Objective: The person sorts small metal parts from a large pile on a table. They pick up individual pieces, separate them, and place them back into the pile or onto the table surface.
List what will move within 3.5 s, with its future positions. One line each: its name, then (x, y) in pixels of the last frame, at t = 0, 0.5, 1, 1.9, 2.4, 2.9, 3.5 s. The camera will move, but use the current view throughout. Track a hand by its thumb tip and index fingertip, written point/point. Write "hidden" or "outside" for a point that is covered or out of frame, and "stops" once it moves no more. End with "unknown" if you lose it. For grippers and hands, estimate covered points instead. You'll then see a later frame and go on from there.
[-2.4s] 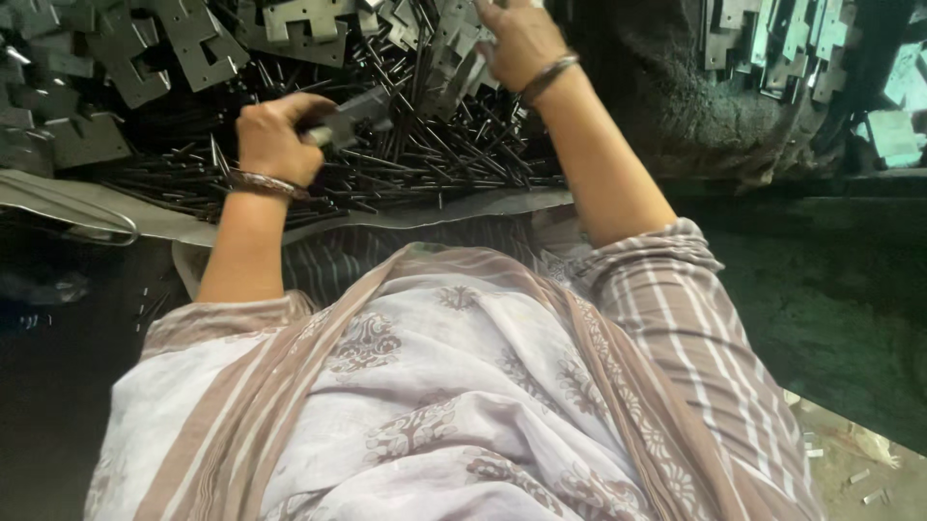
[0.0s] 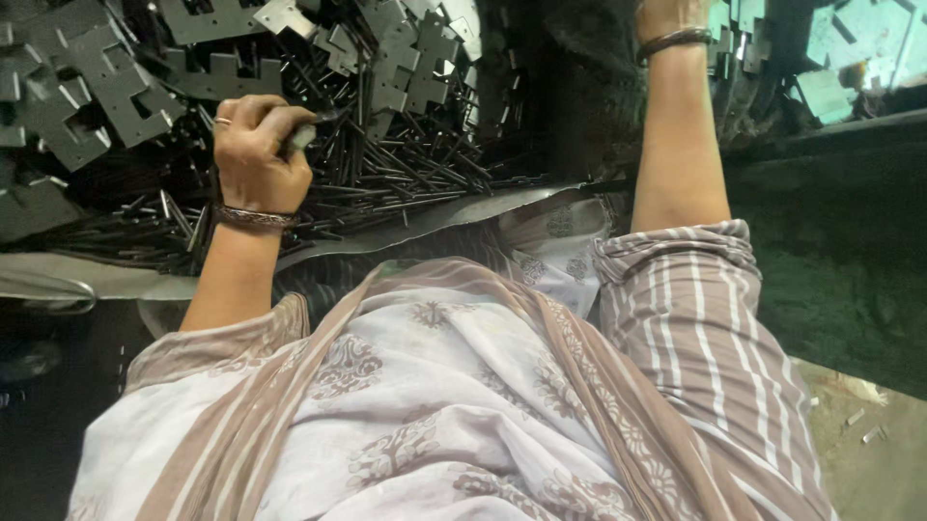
notched metal hinge leaf: (307, 122) (138, 107) (332, 123) (319, 116) hidden hidden hidden
notched metal hinge leaf: hidden hidden hidden hidden (183, 65) (227, 147) (270, 93)
left hand: (290, 125)/(297, 114) (30, 45)/(64, 22) (344, 125)/(347, 83) (277, 72)/(316, 69) (260, 84)/(219, 59) (196, 134)/(220, 125) (274, 90)/(270, 77)

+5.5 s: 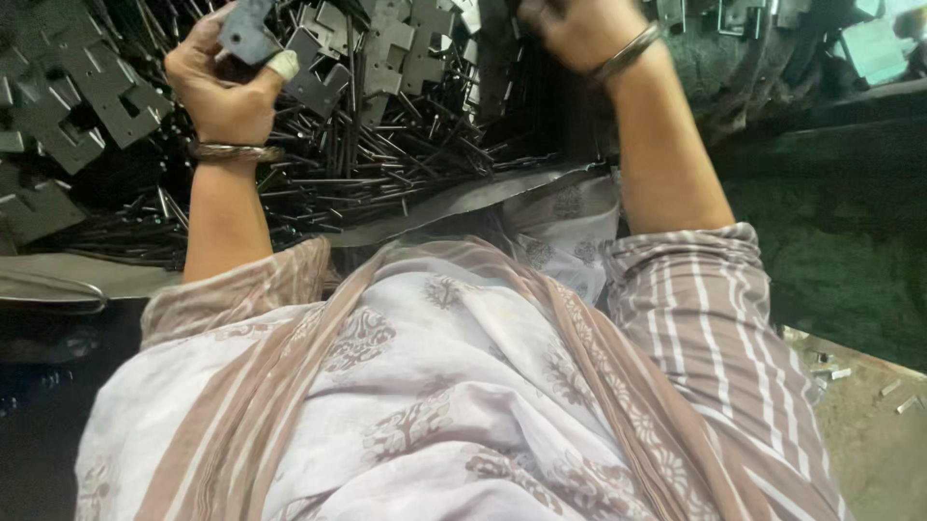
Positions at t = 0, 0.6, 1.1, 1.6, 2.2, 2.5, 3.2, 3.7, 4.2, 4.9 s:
notched metal hinge leaf: (272, 51) (334, 87) (362, 97) (197, 150) (213, 158) (228, 145) (221, 132) (191, 136) (219, 111) (278, 78)
notched metal hinge leaf: hidden hidden hidden hidden hidden hidden hidden outside (391, 23) (300, 50)
thin dark hinge pin: hidden hidden hidden (234, 134) (232, 144) (246, 132) (243, 119) (214, 125) (244, 103) hidden
left hand: (272, 57)/(236, 16) (343, 115)/(310, 80) (349, 114)/(346, 103) (176, 110)/(203, 114) (210, 117)/(207, 107) (230, 107)/(227, 97) (223, 92)/(221, 83) (199, 92)/(192, 84) (233, 80)/(226, 45) (243, 98)/(266, 52)

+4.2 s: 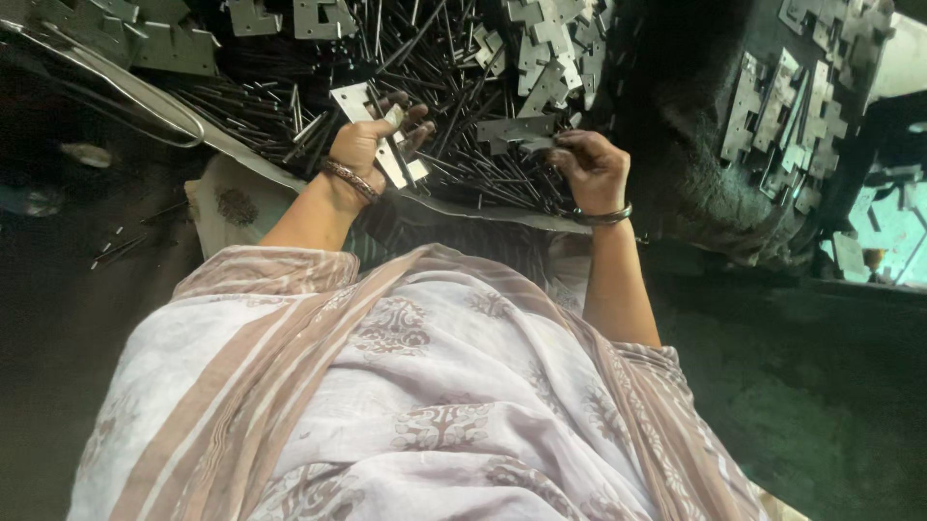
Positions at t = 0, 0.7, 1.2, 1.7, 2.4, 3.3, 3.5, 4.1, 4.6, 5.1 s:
two-pronged bent wire rake: (123, 101) (123, 101) (123, 101) (123, 101) (123, 101) (123, 101) (123, 101) (123, 101) (107, 73) (195, 45)
notched metal hinge leaf: (377, 136) (457, 142) (427, 111) (399, 130) (411, 137) (700, 90) (685, 89) hidden hidden hidden
notched metal hinge leaf: (539, 140) (472, 128) (452, 101) (470, 184) (421, 141) (716, 86) (693, 89) hidden hidden hidden
thin dark hinge pin: (391, 137) hidden hidden (420, 137) (415, 143) hidden hidden hidden hidden hidden
left hand: (395, 119)/(405, 94) (421, 141)/(445, 117) (399, 73)/(439, 82) (409, 97)/(434, 99) (387, 129)/(424, 130) (242, 112)/(213, 82) (243, 116)/(222, 86) (287, 75)/(242, 31) (82, 49)/(86, 63) (277, 103)/(277, 68)
right hand: (555, 151)/(556, 139) (482, 167)/(492, 129) (472, 167)/(473, 114) (500, 175)/(466, 168) (427, 214)/(413, 153) (709, 91)/(735, 59) (642, 93)/(663, 65) (528, 150)/(533, 130) (546, 145)/(546, 133) (495, 114)/(490, 104)

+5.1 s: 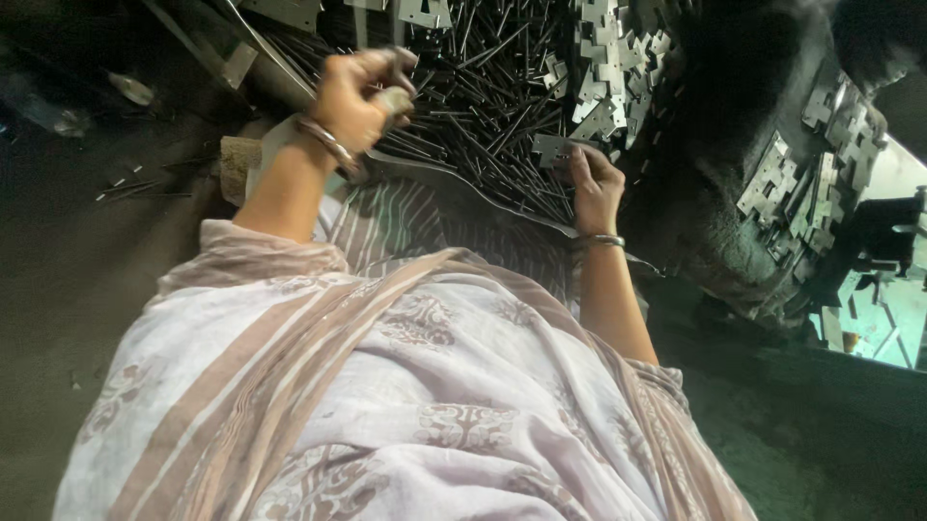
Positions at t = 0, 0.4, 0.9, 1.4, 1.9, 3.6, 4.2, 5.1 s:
two-pronged bent wire rake: (377, 29) (530, 148) (433, 86) (520, 48) (632, 126) (648, 92) (543, 93) (583, 133)
left hand: (403, 95)/(414, 66) (511, 164)/(519, 148) (443, 135)/(439, 46) (524, 49)/outside (616, 160)/(647, 99) unknown
right hand: (575, 151)/(569, 141) (542, 96)/(547, 55) (443, 114)/(444, 83) (534, 88)/(530, 48) (617, 152)/(637, 136) (640, 111)/(669, 77) (535, 170)/(550, 136) (585, 212)/(608, 167)

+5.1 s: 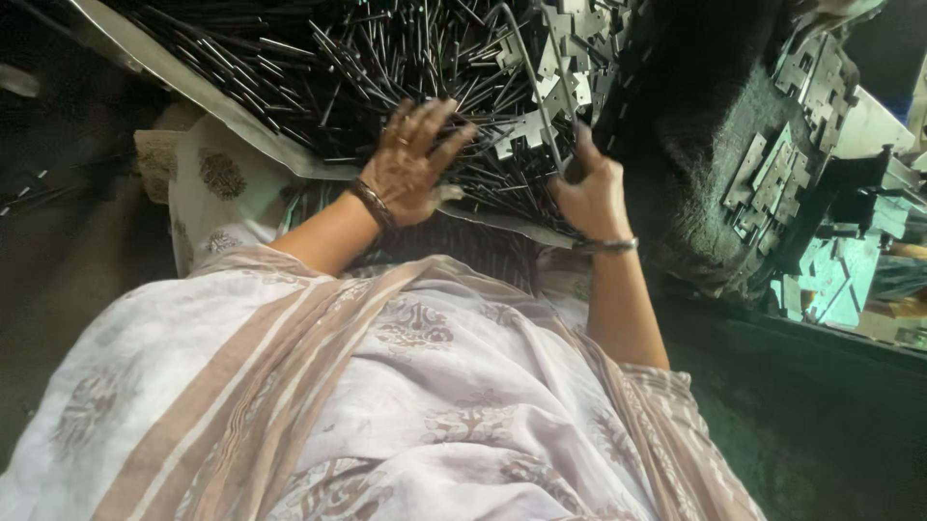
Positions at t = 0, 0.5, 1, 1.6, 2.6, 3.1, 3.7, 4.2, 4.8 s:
two-pronged bent wire rake: (542, 90) (522, 83) (561, 182) (504, 66) (628, 145) (637, 116) (515, 189) (645, 82) (611, 152)
left hand: (461, 199)/(474, 138) (448, 153)/(430, 93) (440, 162)/(426, 108) (448, 152)/(428, 94) (404, 181)/(386, 130) (424, 182)/(404, 133) (428, 166)/(412, 117) (406, 178)/(387, 127) (429, 172)/(410, 119)
right hand: (549, 177)/(571, 124) (555, 145)/(561, 88) (602, 260)/(616, 200) (548, 132)/(550, 82) (601, 198)/(643, 187) (613, 131)/(659, 116) (534, 259)/(569, 214) (603, 91)/(635, 107) (593, 214)/(611, 192)

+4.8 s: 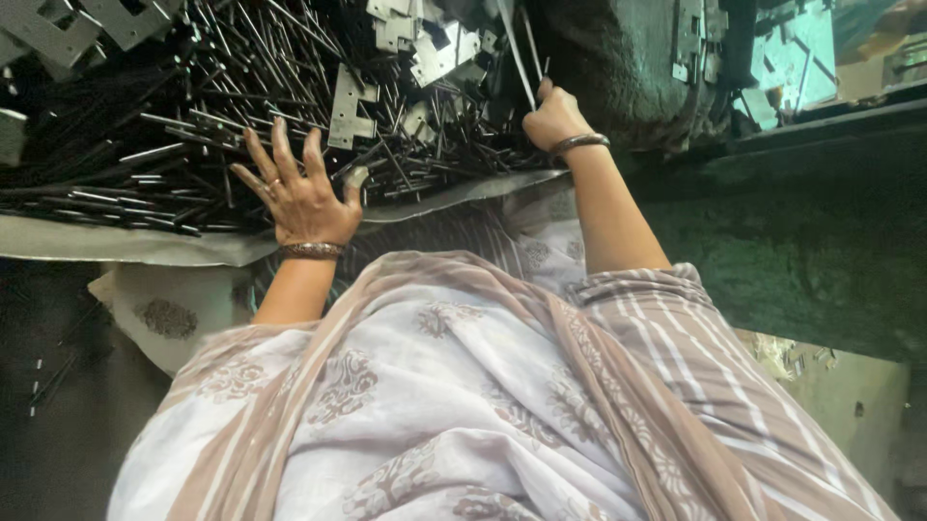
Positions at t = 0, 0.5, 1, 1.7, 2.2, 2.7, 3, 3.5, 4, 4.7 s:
two-pronged bent wire rake: (521, 51) (512, 141) outside (521, 101) outside outside outside (242, 94) outside outside
left hand: (361, 171)/(313, 132) (347, 175)/(303, 129) (343, 175)/(296, 129) (357, 166)/(306, 117) (166, 127)/(82, 102) (182, 154)/(141, 120) (205, 154)/(124, 115) (208, 139)/(51, 96) (221, 147)/(80, 106) (206, 142)/(76, 102)
right hand: (535, 122)/(542, 89) (556, 210)/(559, 153) outside (554, 167)/(568, 107) (474, 22)/outside outside outside (365, 106)/(285, 32) (433, 50)/(412, 0) (95, 26)/outside

